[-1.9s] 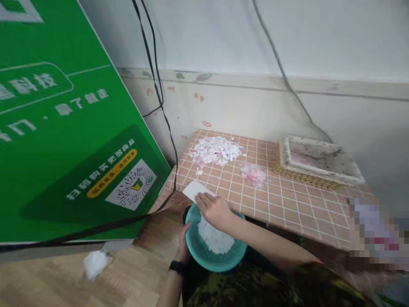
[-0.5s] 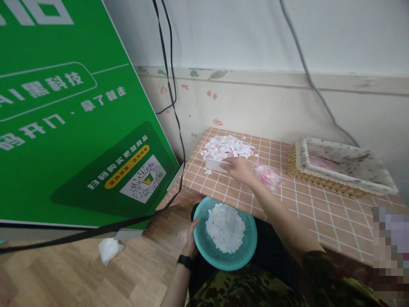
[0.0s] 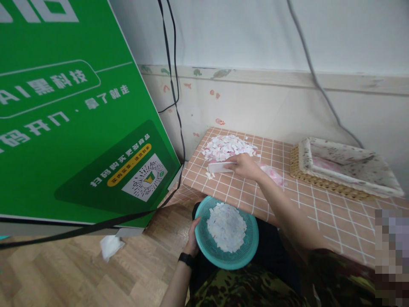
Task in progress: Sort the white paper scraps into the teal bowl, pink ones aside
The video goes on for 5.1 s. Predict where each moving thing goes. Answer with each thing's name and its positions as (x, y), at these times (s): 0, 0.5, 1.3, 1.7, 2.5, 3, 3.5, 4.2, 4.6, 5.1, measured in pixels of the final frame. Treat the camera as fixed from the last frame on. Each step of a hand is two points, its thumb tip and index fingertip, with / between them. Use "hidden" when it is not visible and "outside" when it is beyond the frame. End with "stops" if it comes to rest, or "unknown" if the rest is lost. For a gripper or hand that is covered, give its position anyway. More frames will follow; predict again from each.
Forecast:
white plastic scraper: (220, 167) (220, 163) (220, 165) (220, 166) (221, 169) (220, 169) (217, 167) (211, 171) (210, 171) (220, 168)
right hand: (229, 165)/(225, 166) (226, 162)/(223, 162) (224, 162)/(223, 163) (223, 162)/(222, 164) (223, 164)/(222, 166) (223, 167)/(224, 171) (221, 166)/(220, 169) (215, 169)/(215, 172) (216, 169)/(213, 171) (227, 167)/(221, 166)

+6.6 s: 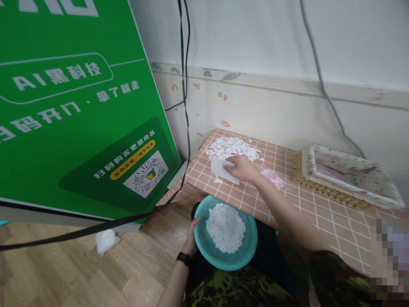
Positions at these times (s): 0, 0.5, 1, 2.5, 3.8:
right hand: (227, 166)/(225, 168) (225, 170)/(224, 173) (226, 170)/(228, 175) (222, 168)/(219, 169) (234, 173)/(229, 172)

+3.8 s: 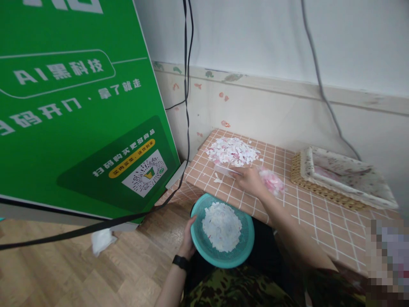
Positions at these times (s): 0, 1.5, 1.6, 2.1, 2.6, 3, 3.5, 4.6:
teal plastic bowl: (222, 231) (214, 225) (214, 225) (214, 226) (217, 229) (219, 229) (220, 230) (217, 229)
white plastic scraper: (228, 171) (218, 171) (213, 174) (230, 173) (228, 175) (233, 174) (224, 173) (230, 177)
left hand: (196, 217)/(203, 217) (187, 211)/(193, 210) (187, 211)/(193, 211) (188, 213)/(193, 213) (191, 215)/(196, 215) (193, 215)/(198, 216) (194, 215)/(199, 216) (190, 215)/(196, 215)
right hand: (234, 172)/(230, 172) (225, 172)/(219, 166) (222, 174)/(216, 169) (233, 172)/(231, 166) (232, 172)/(230, 167) (236, 170)/(234, 166) (229, 175)/(228, 167) (239, 181)/(233, 175)

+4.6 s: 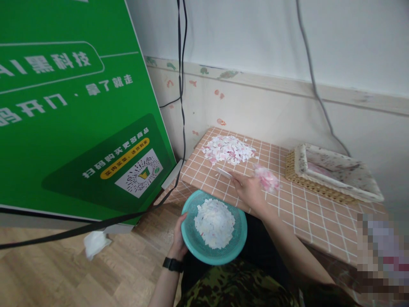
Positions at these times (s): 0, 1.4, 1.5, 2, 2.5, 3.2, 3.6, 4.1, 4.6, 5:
teal plastic bowl: (214, 228) (210, 227) (213, 229) (224, 232) stops
white plastic scraper: (227, 175) (204, 167) (202, 170) (238, 168) (218, 171) (229, 177) (269, 180) (270, 158) (271, 170) (253, 174)
left hand: (187, 215)/(192, 214) (184, 216)/(189, 215) (186, 216)/(191, 216) (198, 218)/(203, 218) (199, 220)/(204, 220) (198, 220)/(203, 219) (199, 219)/(203, 218) stops
right hand: (235, 179)/(229, 173) (213, 171)/(206, 166) (213, 173)/(204, 170) (244, 173)/(240, 168) (226, 176)/(221, 169) (235, 176)/(234, 171) (277, 180)/(277, 174) (278, 163)/(273, 158) (280, 171)/(272, 168) (262, 176)/(257, 169)

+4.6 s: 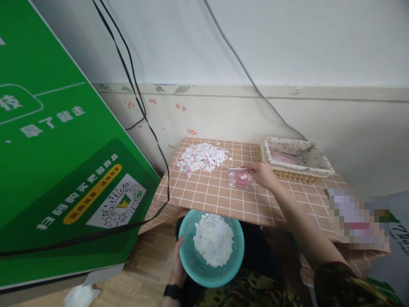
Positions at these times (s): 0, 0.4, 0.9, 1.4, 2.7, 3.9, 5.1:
teal plastic bowl: (212, 248) (212, 247) (210, 247) (211, 250) (202, 250) stops
white plastic scraper: (240, 170) (222, 179) (219, 177) (216, 166) (225, 172) (221, 170) (212, 180)
small bunch of white paper scraps: hidden hidden hidden hidden (208, 178) (207, 181) (200, 194)
left hand: (185, 237)/(190, 235) (183, 237)/(189, 234) (183, 242)/(187, 236) (183, 245)/(188, 241) (176, 249)/(179, 246) stops
right hand: (247, 169)/(240, 168) (230, 179)/(225, 173) (224, 180)/(221, 174) (220, 169)/(219, 165) (229, 168)/(228, 162) (223, 168)/(224, 162) (215, 178)/(215, 174)

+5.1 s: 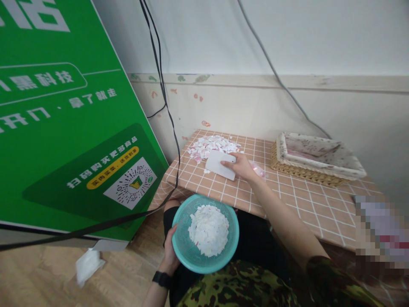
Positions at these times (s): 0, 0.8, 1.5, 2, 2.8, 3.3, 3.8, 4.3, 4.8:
white plastic scraper: (220, 165) (221, 167) (218, 161) (217, 161) (228, 166) (236, 173) (229, 172) (233, 170) (232, 171)
right hand: (224, 162)/(224, 161) (224, 164)/(224, 161) (218, 157)/(216, 155) (218, 157)/(217, 154) (231, 163)/(230, 156) (240, 173)/(241, 165) (234, 172)/(233, 166) stops

